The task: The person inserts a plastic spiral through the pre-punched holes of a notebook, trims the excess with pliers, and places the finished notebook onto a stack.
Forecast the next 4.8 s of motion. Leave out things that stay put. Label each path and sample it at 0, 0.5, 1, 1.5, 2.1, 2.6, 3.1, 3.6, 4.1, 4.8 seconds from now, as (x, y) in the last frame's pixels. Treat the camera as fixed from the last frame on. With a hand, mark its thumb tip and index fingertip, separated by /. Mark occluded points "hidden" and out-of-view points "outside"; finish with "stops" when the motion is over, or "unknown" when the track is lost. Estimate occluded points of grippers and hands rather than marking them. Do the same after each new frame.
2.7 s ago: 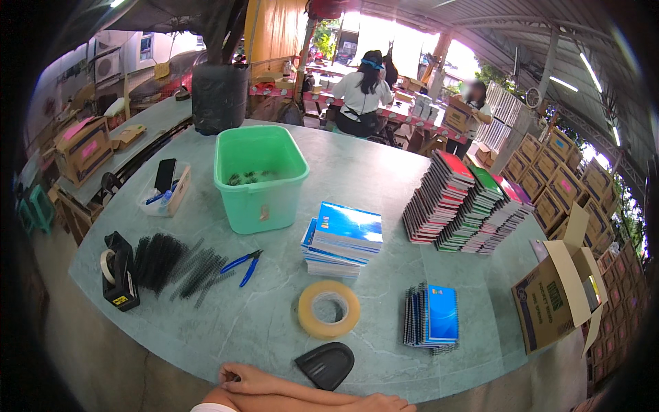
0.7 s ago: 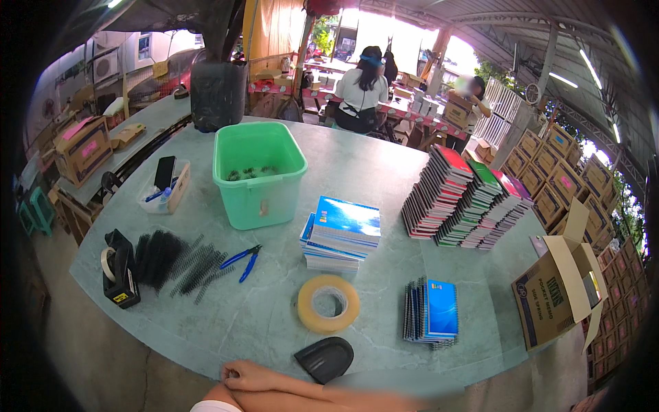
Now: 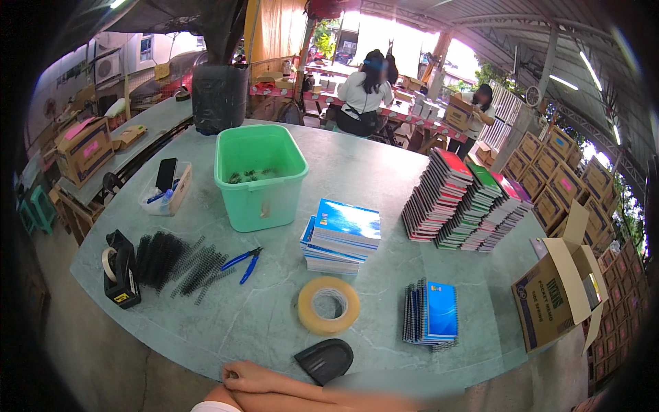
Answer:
blue notebook: (348, 219) (348, 219) (348, 219) (348, 219) (335, 215) (339, 309) (327, 304) (331, 302) (334, 305) (332, 307)
black plastic spiral coil: hidden hidden hidden hidden hidden hidden (209, 272) (243, 278) (277, 304) (279, 295)
left hand: outside outside outside/(390, 397) (318, 316)/(313, 290) (311, 303)/(310, 292) (326, 311)/(324, 303) (210, 278)/(205, 271) (254, 280)/(253, 274) (297, 306)/(296, 300) (298, 299)/(293, 293)
right hand: (228, 384)/(225, 380) (225, 385)/(219, 381) (243, 384)/(230, 376) (310, 253)/(326, 221) (333, 228)/(329, 211) (342, 313)/(346, 296) (334, 308)/(333, 298) (338, 306)/(337, 294) (340, 311)/(336, 301) (338, 313)/(336, 302)

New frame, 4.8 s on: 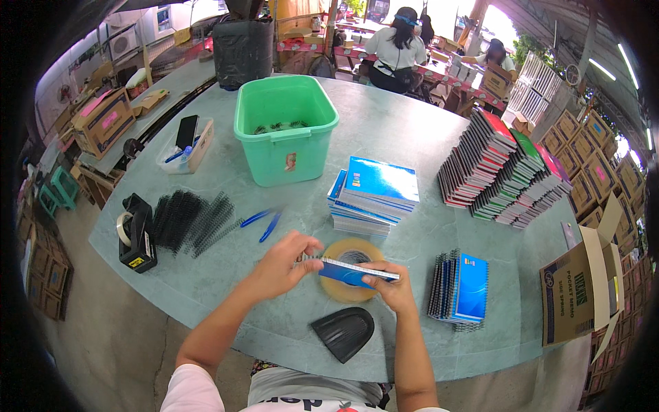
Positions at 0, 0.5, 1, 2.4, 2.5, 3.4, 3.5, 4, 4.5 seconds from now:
black rubber pad: (344, 333) (339, 351) (306, 253) (345, 278) (343, 281) (344, 258) (355, 281) (341, 332) (341, 332)
black plastic spiral coil: (299, 257) (298, 245) hidden hidden (306, 247) (312, 249) (312, 250) (326, 259) (336, 266)
left hand: (319, 263)/(314, 256) (343, 336)/(357, 315) (306, 269)/(317, 251) (330, 271)/(341, 257) (328, 275)/(339, 262) (326, 248)/(327, 228) (342, 277)/(350, 263) (353, 299)/(357, 281) (336, 281)/(336, 262)

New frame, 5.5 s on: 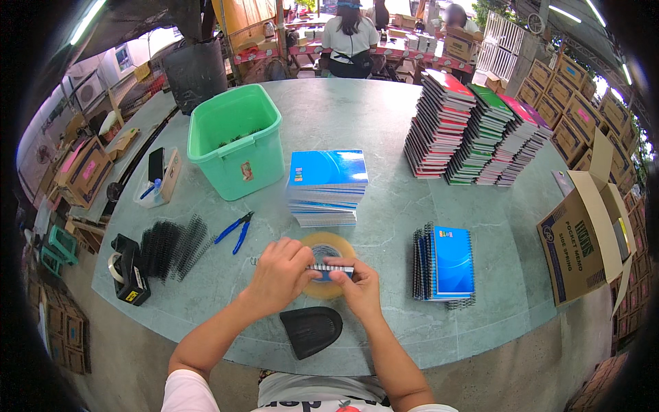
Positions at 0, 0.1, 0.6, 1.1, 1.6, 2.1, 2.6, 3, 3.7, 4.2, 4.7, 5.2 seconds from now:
blue notebook: (320, 273) (320, 272) (323, 280) (324, 274) (300, 268) (365, 262) (450, 260) (446, 262) (452, 262) (445, 264) stops
blue notebook: (327, 168) (327, 168) (327, 168) (327, 168) (327, 168) (327, 168) (327, 168) (327, 168) (327, 168) (327, 168) (332, 168) (314, 181)
black plastic spiral coil: (303, 266) (302, 265) (310, 267) (303, 258) (300, 260) (362, 256) (432, 262) (431, 262) (471, 269) (466, 266) stops
left hand: (319, 275)/(310, 261) (320, 275)/(311, 263) (320, 275)/(312, 263) (327, 273)/(328, 254) (338, 278)/(341, 267) (316, 263)/(322, 230) (313, 282)/(317, 254) (288, 295)/(285, 278) (288, 295)/(285, 286) (289, 295)/(286, 286) (287, 293)/(285, 285) (284, 271)/(278, 259)
right hand: (330, 272)/(329, 258) (331, 274)/(329, 263) (334, 276)/(332, 260) (338, 274)/(338, 265) (339, 276)/(339, 269) (393, 287)/(380, 259) (417, 304)/(445, 267) (437, 319)/(430, 238) (441, 289)/(438, 213) (433, 266)/(426, 193) (315, 190)/(305, 172) (343, 185)/(339, 173)

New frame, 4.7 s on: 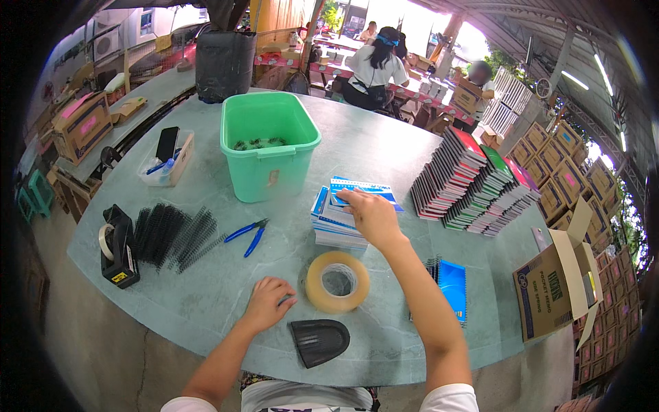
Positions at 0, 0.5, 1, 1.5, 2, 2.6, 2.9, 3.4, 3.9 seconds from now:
blue notebook: (366, 196) (363, 206) (341, 286) (347, 274) (345, 275) (344, 282) stops
black plastic spiral coil: hidden hidden hidden (195, 243) (286, 275) (278, 275) (272, 275) (281, 277) (291, 272)
left hand: (293, 303)/(293, 294) (308, 281)/(302, 269) (332, 296)/(332, 280) (219, 249)/(213, 241) (302, 276)/(301, 267) (311, 283)/(307, 265) (303, 279)/(302, 271) (310, 282)/(305, 271) (311, 274)/(312, 262)
right hand: (346, 211)/(339, 193) (388, 214)/(386, 203) (347, 294)/(351, 267) (358, 280)/(360, 274) (353, 283)/(354, 269) (350, 290)/(350, 280) stops

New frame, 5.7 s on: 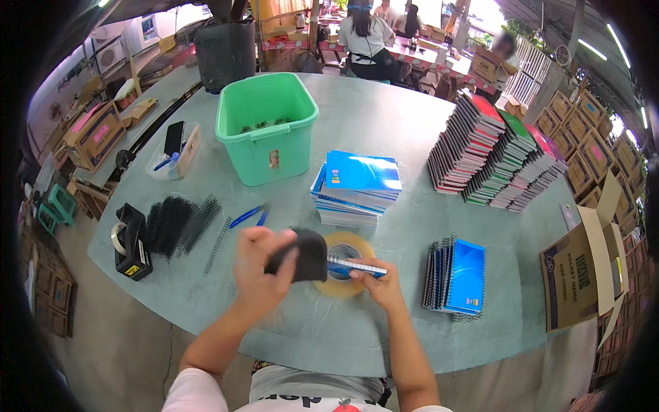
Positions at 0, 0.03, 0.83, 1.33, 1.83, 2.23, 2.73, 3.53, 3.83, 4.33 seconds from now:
blue notebook: (347, 268) (347, 267) (362, 272) (343, 268) (350, 266) (351, 267) (346, 267) (352, 266) (351, 264) (329, 254)
black rubber pad: (301, 255) (302, 255) (344, 276) (337, 323) stops
black plastic spiral coil: hidden hidden (290, 250) (310, 258) (307, 250) (307, 249) (333, 257) (339, 259) (341, 255) (326, 246)
left hand: (299, 262)/(306, 248) (296, 257)/(301, 240) (337, 273)/(350, 255) (343, 293)/(342, 285) (344, 265)/(345, 255) (347, 269)/(344, 259) (333, 266)/(331, 250) (349, 271)/(343, 255) (353, 270)/(350, 253) (377, 278)/(383, 266)
right hand: (349, 272)/(348, 260) (349, 272)/(349, 261) (348, 278)/(342, 265) (348, 273)/(349, 261) (356, 269)/(356, 257) (357, 271)/(358, 258) (357, 263)/(364, 248) (365, 271)/(364, 259) (368, 270)/(367, 256) (364, 271)/(360, 263)

